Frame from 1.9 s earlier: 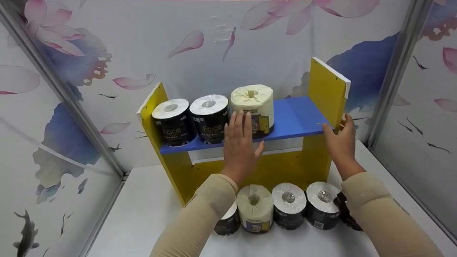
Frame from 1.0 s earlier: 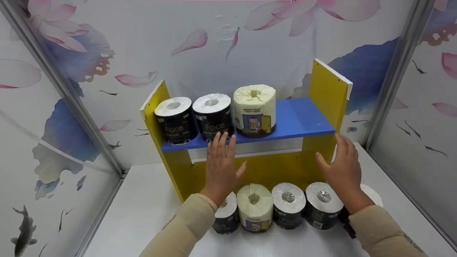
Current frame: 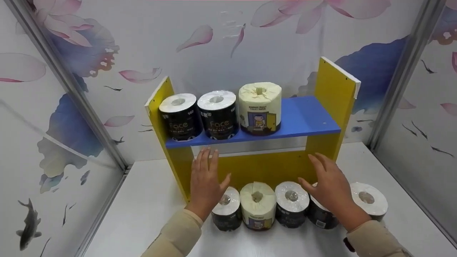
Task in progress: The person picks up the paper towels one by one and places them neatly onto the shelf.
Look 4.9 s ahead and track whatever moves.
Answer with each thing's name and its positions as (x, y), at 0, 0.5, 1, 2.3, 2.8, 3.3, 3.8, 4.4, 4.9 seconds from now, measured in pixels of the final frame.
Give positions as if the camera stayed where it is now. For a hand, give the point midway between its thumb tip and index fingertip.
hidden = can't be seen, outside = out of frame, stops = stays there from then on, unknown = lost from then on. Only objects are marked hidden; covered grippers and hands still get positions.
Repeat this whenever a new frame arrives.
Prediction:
left hand: (227, 162) (216, 166) (199, 164) (167, 155) (168, 151) (169, 146) (172, 140) (171, 143) (171, 145)
right hand: (307, 168) (297, 174) (288, 180) (266, 188) (257, 190) (249, 193) (246, 196) (241, 197) (233, 197)

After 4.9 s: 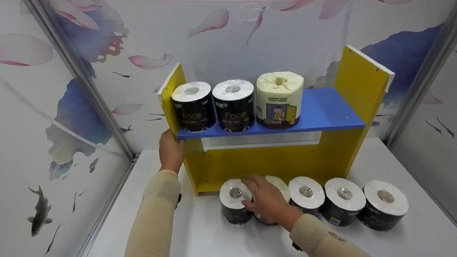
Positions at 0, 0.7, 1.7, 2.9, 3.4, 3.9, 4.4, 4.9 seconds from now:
black-wrapped paper roll: (236, 201) (236, 201) (235, 202) (230, 206) (229, 210) (227, 211) (225, 209) (228, 205)
right hand: (246, 191) (235, 196) (233, 197) (228, 205) (225, 208) (223, 208) (223, 206) (225, 203)

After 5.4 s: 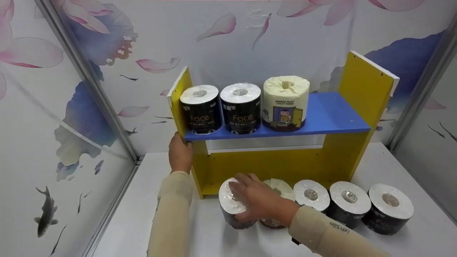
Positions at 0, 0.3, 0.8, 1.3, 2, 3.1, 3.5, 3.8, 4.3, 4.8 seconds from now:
black-wrapped paper roll: (238, 203) (242, 198) (250, 190) (264, 180) (286, 166) (328, 137) (333, 127) (337, 121) (333, 112) (333, 105)
right hand: (235, 199) (240, 194) (247, 186) (262, 175) (283, 161) (327, 129) (334, 116) (336, 110) (333, 101) (330, 93)

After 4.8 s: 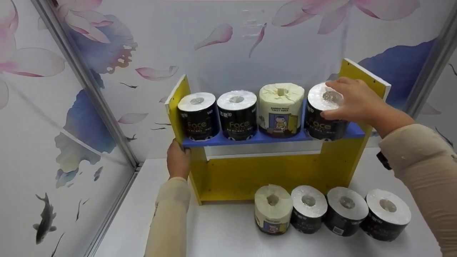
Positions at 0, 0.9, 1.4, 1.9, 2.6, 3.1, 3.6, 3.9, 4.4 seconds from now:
right hand: (324, 100) (322, 97) (325, 95) (328, 96) (326, 97) (324, 96) (323, 96) (320, 96) (314, 95)

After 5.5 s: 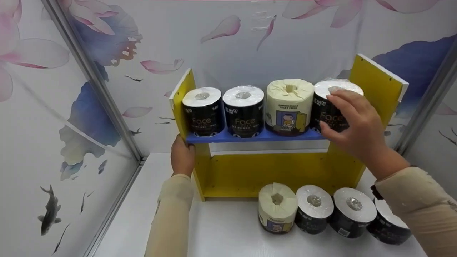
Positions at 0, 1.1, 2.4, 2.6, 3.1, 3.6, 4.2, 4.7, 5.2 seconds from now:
right hand: (328, 110) (307, 164) (293, 186) (290, 188) (287, 192) (284, 194) (280, 199) (278, 202) (274, 204)

